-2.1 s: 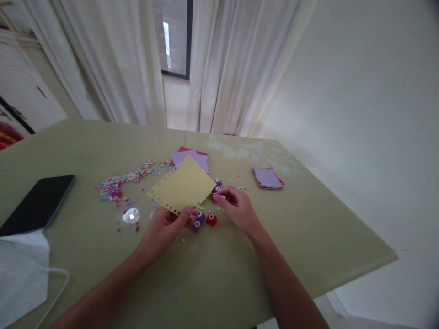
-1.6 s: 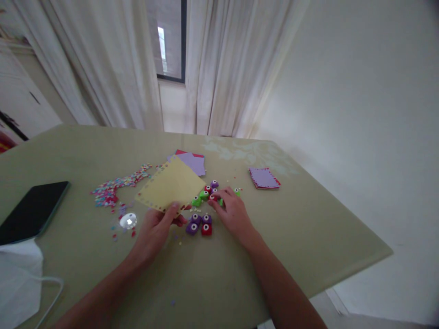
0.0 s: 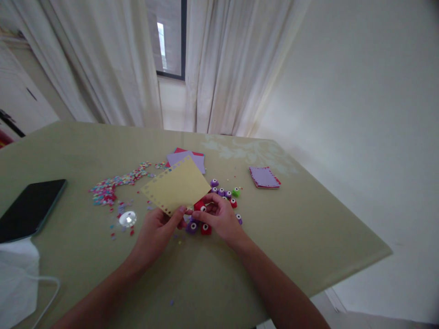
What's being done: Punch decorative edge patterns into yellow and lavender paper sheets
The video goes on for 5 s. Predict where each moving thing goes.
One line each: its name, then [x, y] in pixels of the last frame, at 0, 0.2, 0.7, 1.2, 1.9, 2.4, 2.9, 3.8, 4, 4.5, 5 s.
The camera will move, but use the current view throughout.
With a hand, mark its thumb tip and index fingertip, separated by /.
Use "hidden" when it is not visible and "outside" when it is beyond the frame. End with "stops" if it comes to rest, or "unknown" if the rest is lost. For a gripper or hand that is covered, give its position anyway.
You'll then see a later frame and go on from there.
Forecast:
yellow paper sheet: [177, 186] [179, 188] [182, 191] [184, 193] [184, 195] [177, 188] [176, 182] [167, 187] [170, 187] [170, 189] [169, 191]
red craft punch: [200, 207] [200, 208] [200, 206] [203, 207] [203, 209] [220, 200] hidden hidden hidden hidden hidden
left hand: [187, 207]/[184, 224] [189, 209]/[185, 223] [192, 213]/[190, 224] [194, 216]/[192, 230] [194, 215]/[193, 227] [189, 208]/[191, 218] [184, 201]/[184, 209] [183, 202]/[183, 209] [185, 204]/[186, 211] [187, 205]/[187, 208] [187, 205]/[185, 212]
right hand: [191, 214]/[199, 203] [190, 216]/[200, 205] [195, 211]/[197, 204] [197, 204]/[200, 209] [194, 209]/[195, 208] [206, 202]/[212, 205] [195, 208]/[196, 201] [200, 201]/[204, 195] [196, 206]/[207, 198] [194, 208]/[209, 199] [191, 211]/[206, 199]

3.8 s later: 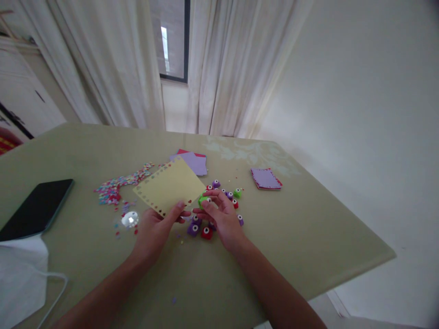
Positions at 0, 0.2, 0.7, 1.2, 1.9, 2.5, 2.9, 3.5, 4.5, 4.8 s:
yellow paper sheet: [170, 187] [173, 188] [172, 190] [171, 192] [173, 191] [179, 193] [181, 194] [177, 193] [175, 186] [177, 186]
left hand: [185, 203]/[185, 210] [187, 205]/[188, 211] [189, 205]/[189, 209] [189, 206]/[187, 213] [189, 206]/[186, 218] [191, 210]/[189, 219] [193, 210]/[193, 218] [190, 208]/[188, 221] [181, 199]/[181, 200] [183, 200]/[181, 201]
right hand: [202, 201]/[206, 196] [198, 207]/[208, 199] [196, 209]/[210, 200] [193, 212]/[208, 200] [196, 212]/[210, 198] [200, 204]/[200, 207] [199, 206]/[200, 208] [197, 213]/[204, 204] [204, 198]/[201, 194] [211, 203]/[206, 198]

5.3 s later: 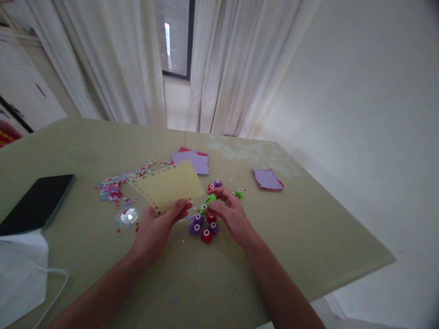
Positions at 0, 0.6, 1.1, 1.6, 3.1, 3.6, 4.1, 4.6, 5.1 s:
yellow paper sheet: [168, 186] [171, 187] [172, 190] [177, 193] [176, 191] [179, 185] [179, 181] [177, 183] [175, 184]
green craft punch: [211, 200] [206, 204] [206, 204] [208, 201] [217, 195] [208, 210] stops
purple craft punch: hidden hidden hidden hidden hidden [218, 192] [218, 197] [208, 200] [203, 203]
left hand: [187, 199]/[183, 197] [190, 203]/[187, 201] [191, 203]/[189, 205] [194, 207]/[192, 208] [191, 204]/[190, 207] [189, 201]/[184, 202] [181, 198]/[180, 202] [186, 200]/[185, 202] [187, 201]/[186, 202]
right hand: [209, 202]/[209, 195] [200, 213]/[205, 201] [200, 213]/[204, 202] [205, 205]/[208, 198] [211, 197]/[212, 194] [209, 201]/[209, 203] [215, 200]/[216, 196] [206, 205]/[206, 195] [201, 207]/[205, 200]

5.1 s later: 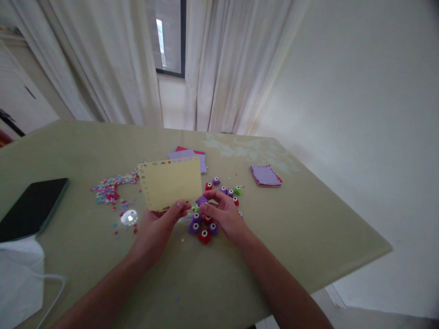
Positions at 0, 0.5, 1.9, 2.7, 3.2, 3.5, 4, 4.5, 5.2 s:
yellow paper sheet: [171, 184] [172, 185] [180, 189] [182, 189] [182, 189] [174, 185] [173, 184] [174, 187] [179, 190]
purple craft punch: [202, 201] [203, 202] [206, 202] [207, 203] [208, 204] [217, 193] [216, 205] [216, 205] hidden
green craft punch: [223, 200] [223, 200] [223, 200] [223, 200] [223, 200] [223, 200] [223, 200] [226, 200] [208, 201]
left hand: [185, 200]/[184, 202] [187, 203]/[184, 196] [193, 205]/[190, 196] [195, 206]/[191, 197] [194, 206]/[192, 202] [187, 202]/[186, 202] [186, 202]/[182, 203] [186, 202]/[181, 206] [188, 206]/[183, 213]
right hand: [199, 205]/[203, 198] [201, 205]/[199, 199] [203, 202]/[206, 202] [203, 202]/[205, 203] [199, 209]/[203, 205] [212, 193]/[212, 193] [222, 190]/[220, 190] [224, 203]/[225, 199] [201, 206]/[205, 196]

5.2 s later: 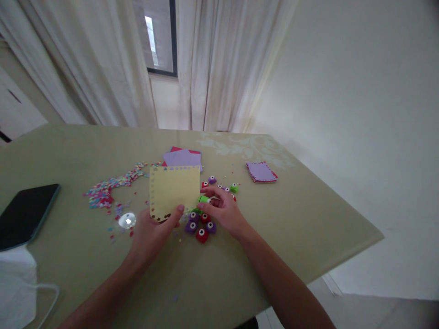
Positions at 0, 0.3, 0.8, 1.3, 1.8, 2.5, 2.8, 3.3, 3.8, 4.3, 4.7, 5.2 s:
green craft punch: [204, 200] [204, 202] [201, 204] [201, 202] [200, 206] [202, 204] [203, 207] [203, 205] [201, 206] stops
left hand: [184, 207]/[179, 213] [184, 209]/[179, 221] [186, 205]/[183, 216] [184, 203]/[186, 214] [184, 204]/[187, 212] [187, 206]/[187, 216] [187, 206]/[188, 215] [188, 208]/[188, 207] [189, 207]/[191, 205] [190, 207]/[192, 205] [188, 205]/[189, 211] [189, 206]/[190, 209]
right hand: [197, 205]/[202, 195] [195, 206]/[198, 200] [193, 209]/[195, 202] [196, 205]/[197, 201] [191, 215]/[194, 206] [193, 211]/[195, 206] [193, 216]/[195, 210] [196, 208]/[196, 206] [194, 208]/[194, 207] [192, 212]/[189, 207] stops

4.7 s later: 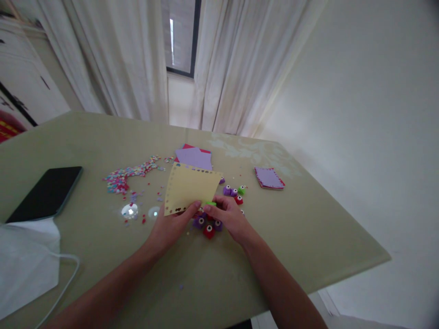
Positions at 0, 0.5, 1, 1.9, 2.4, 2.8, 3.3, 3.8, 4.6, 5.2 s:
yellow paper sheet: [192, 187] [192, 188] [178, 180] [139, 170] [146, 178] [163, 184] [167, 182] [174, 184] [182, 186] [184, 184]
green craft punch: hidden hidden [211, 206] [172, 202] [177, 202] hidden hidden hidden hidden hidden
green craft punch: [211, 204] [212, 204] [225, 190] [208, 198] [200, 202] [198, 202] [198, 202] [198, 202] hidden hidden
red craft punch: [215, 185] [215, 185] [215, 185] [215, 185] [215, 185] [213, 186] [215, 186] [214, 194] [213, 198] [211, 200]
red craft punch: [209, 231] [209, 231] [209, 231] [167, 228] [172, 227] hidden hidden hidden hidden hidden
left hand: [200, 201]/[199, 206] [200, 201]/[201, 205] [192, 193]/[191, 205] [165, 181]/[168, 192] [172, 188]/[172, 207] [186, 194]/[187, 207] [189, 195]/[188, 204] [191, 198]/[191, 206] [196, 202]/[196, 208] [197, 201]/[197, 207]
right hand: [202, 208]/[199, 204] [200, 209]/[198, 205] [221, 189]/[217, 193] [166, 199]/[170, 195] [190, 196]/[193, 197] [214, 192]/[209, 188] [211, 190]/[214, 184] [206, 200]/[213, 192] [205, 206]/[212, 195] [201, 211]/[212, 197]

